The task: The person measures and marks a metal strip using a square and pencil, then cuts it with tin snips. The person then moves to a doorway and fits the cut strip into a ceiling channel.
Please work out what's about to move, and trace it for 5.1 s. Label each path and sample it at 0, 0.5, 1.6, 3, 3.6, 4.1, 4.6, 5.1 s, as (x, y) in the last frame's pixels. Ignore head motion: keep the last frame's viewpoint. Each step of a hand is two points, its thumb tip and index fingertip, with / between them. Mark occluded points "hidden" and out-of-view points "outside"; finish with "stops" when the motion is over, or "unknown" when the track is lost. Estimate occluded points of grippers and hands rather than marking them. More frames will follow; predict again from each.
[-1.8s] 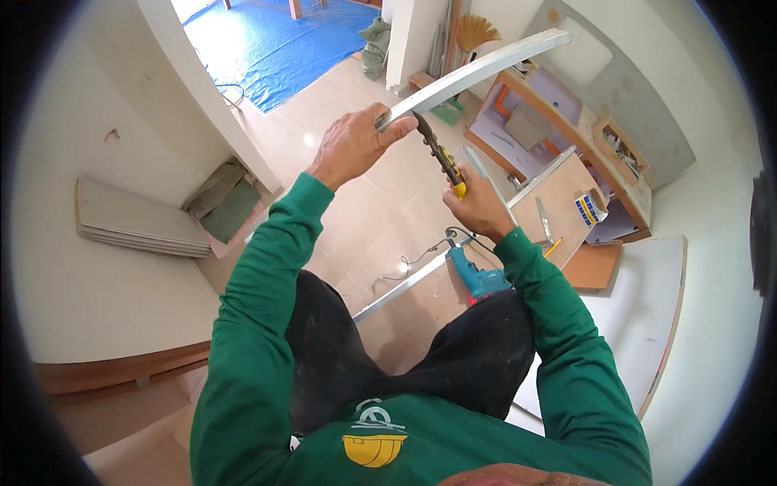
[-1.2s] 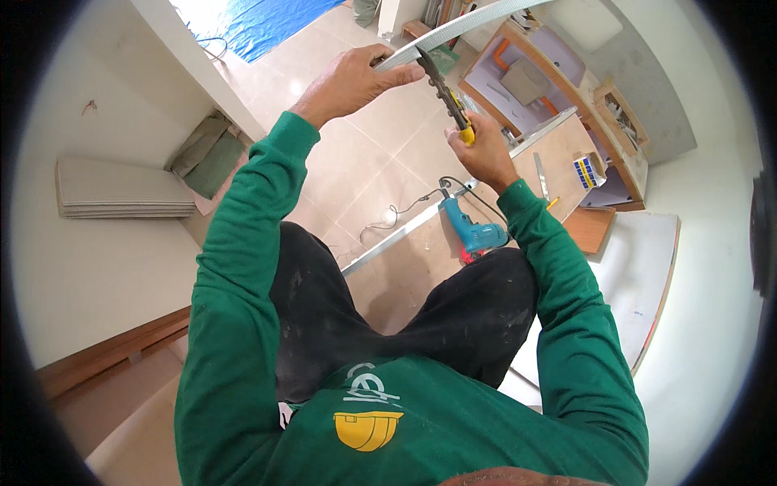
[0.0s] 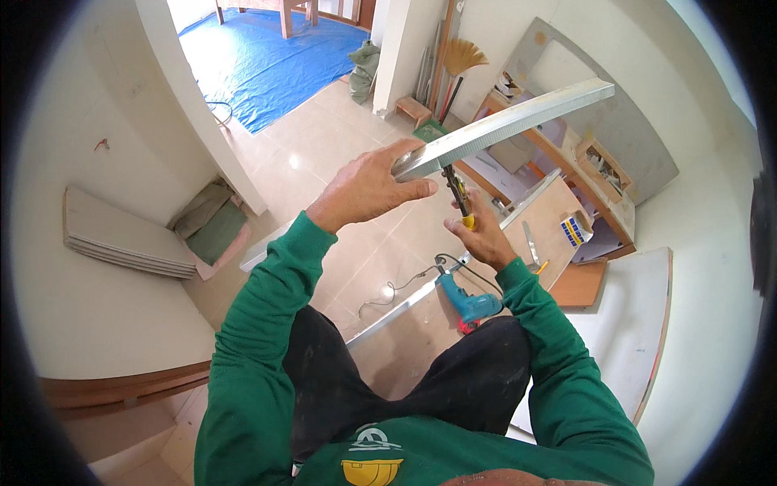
yellow-handled tin snips: (459, 194) (459, 195) (462, 207) (401, 342) stops
silver metal channel strip: (431, 158) (433, 160) (444, 164) (411, 178) (429, 89) (424, 118) (410, 93) (401, 93)
left hand: (435, 188)/(415, 150) (432, 190)/(418, 148) (437, 203)/(418, 168) (408, 200)/(394, 170) (279, 76)/(298, 76) (370, 9)/(387, 36) (189, 40)/(249, 37) (170, 30)/(220, 26)
right hand: (447, 223)/(459, 193) (448, 217)/(463, 185) (453, 229)/(463, 225) (523, 150)/(490, 146) (566, 127)/(549, 123) (491, 74)/(481, 72) (581, 108)/(551, 102) (581, 94)/(552, 95)

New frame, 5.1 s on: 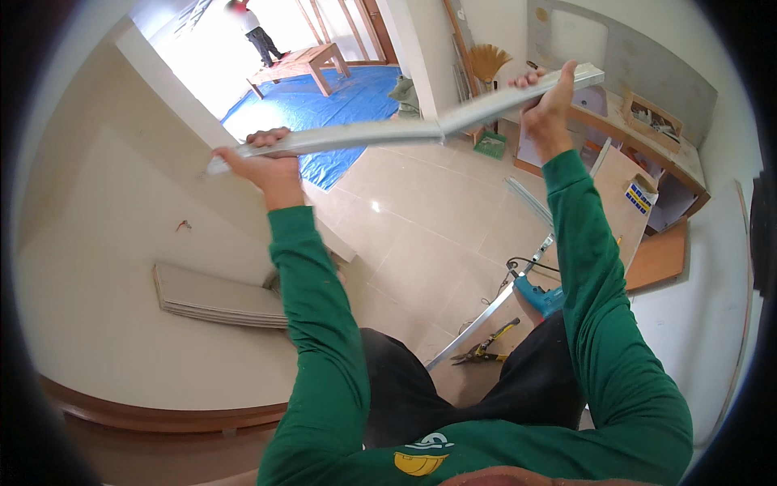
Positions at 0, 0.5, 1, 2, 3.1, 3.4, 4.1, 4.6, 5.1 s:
silver metal channel strip: (401, 131) (386, 106) (389, 135) (384, 146) (327, 163) (387, 147) (615, 240) (608, 223) (532, 258)
short silver metal channel piece: hidden hidden hidden hidden (500, 107) (521, 195) (617, 230) (609, 228) (595, 220)
left hand: (216, 138)/(251, 125) (194, 139)/(227, 121) (192, 136)/(235, 122) (198, 136)/(233, 125) (186, 139)/(223, 133) (262, 107)/(315, 113) (402, 235)/(399, 236) (415, 253)/(409, 249) (527, 234)/(509, 205)
right hand: (565, 57)/(539, 73) (557, 42)/(532, 53) (568, 44)/(537, 59) (560, 53)/(536, 58) (423, 107)/(430, 91) (445, 208)/(454, 177) (612, 249)/(618, 254) (603, 229)/(616, 235) (558, 188)/(546, 202)

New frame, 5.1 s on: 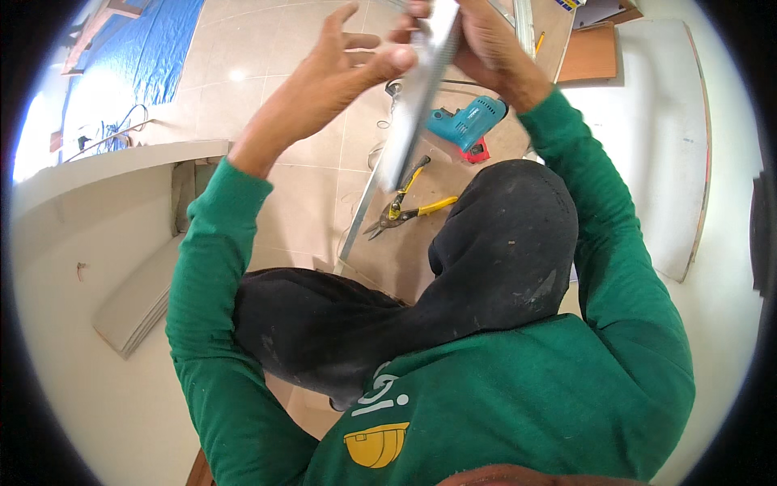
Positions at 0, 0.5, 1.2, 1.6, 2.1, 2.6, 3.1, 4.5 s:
yellow-handled tin snips: (401, 211) (401, 211) (413, 117) (391, 107) (393, 109) stops
silver metal channel strip: (422, 85) (257, 119) (284, 120) (291, 109) (308, 101) (315, 95) (320, 95) (319, 115)
left hand: (400, 57)/(356, 17) (293, 115)/(249, 89) (305, 91)/(294, 78) (313, 81)/(303, 77) (336, 83)/(319, 82) (345, 83)/(325, 85) (353, 80)/(331, 84) (321, 124)/(318, 110)
right hand: outside (424, 198)/(405, 170) (421, 157)/(422, 135) (407, 147)/(407, 106) (401, 147)/(406, 102) (400, 156)/(405, 123) (404, 160)/(407, 125) (413, 157)/(421, 149)

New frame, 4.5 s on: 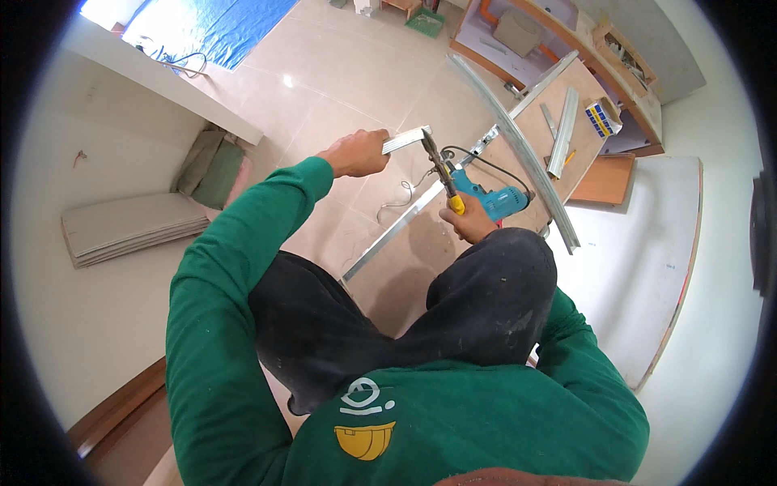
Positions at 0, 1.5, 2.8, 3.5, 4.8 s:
yellow-handled tin snips: (444, 174) (471, 191) (459, 209) stops
silver metal channel strip: (386, 146) (352, 154) (365, 120) stops
left hand: (386, 154)/(385, 141) (357, 163)/(381, 156) (389, 135)/(399, 138) (392, 134)/(400, 138) (390, 139)/(402, 145)
right hand: (443, 215)/(450, 211) (487, 224)/(493, 187) (483, 248)/(482, 228) (482, 248)/(479, 230) (481, 255)/(479, 238)

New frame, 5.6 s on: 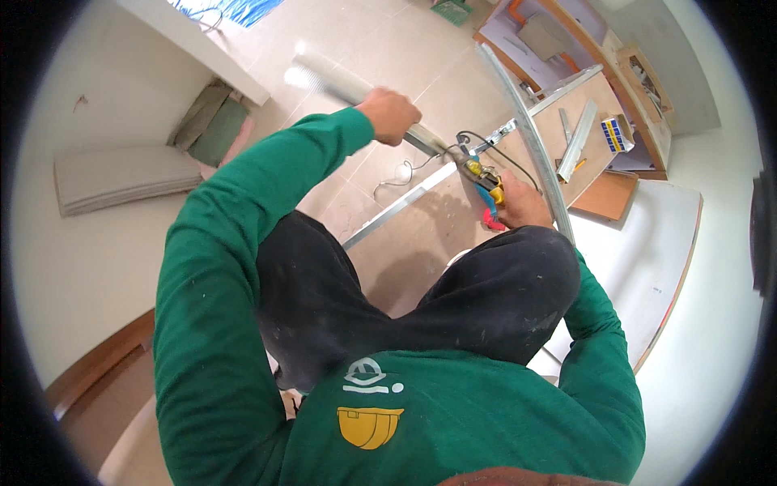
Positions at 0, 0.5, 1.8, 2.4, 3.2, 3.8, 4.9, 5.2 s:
yellow-handled tin snips: (481, 177) (522, 94) outside outside (445, 67) (443, 65) (447, 66) (462, 72)
silver metal channel strip: (370, 103) (385, 82) outside outside outside outside outside outside
left hand: (394, 133)/(401, 127) (416, 85)/(432, 56) outside outside outside unknown
right hand: (491, 204)/(500, 195) (509, 90)/(502, 101) (519, 13)/(518, 14) (457, 27)/(453, 19) (443, 123)/(445, 59) (443, 123)/(449, 61) (448, 112)/(461, 89) (464, 109)/(475, 106)

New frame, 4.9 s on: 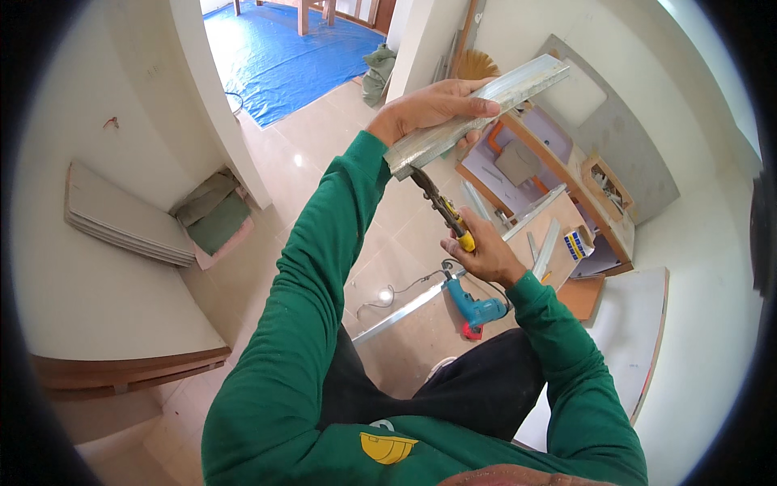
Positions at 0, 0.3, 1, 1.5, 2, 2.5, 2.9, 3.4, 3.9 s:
yellow-handled tin snips: (446, 210) (455, 214) (446, 187) (452, 169) (449, 165) (448, 165) (447, 163) (452, 171) (496, 144)
silver metal channel strip: (476, 114) (478, 126) (388, 36) (380, 30) (374, 28) (379, 30) (382, 25) (401, 71) (430, 79)
left hand: (503, 109)/(507, 98) (513, 127)/(509, 101) (413, 7)/outside (407, 11)/outside (399, 14)/outside (405, 17)/outside (411, 15)/outside (411, 14)/(392, 7) (461, 65)/(425, 30)
right hand: (444, 245)/(454, 227) (454, 242)/(462, 240) (441, 230)/(448, 221) (436, 210)/(446, 208) (434, 206)/(444, 204) (430, 207)/(442, 202) (433, 206)/(444, 203) (438, 215)/(449, 225) (456, 171)/(461, 172)

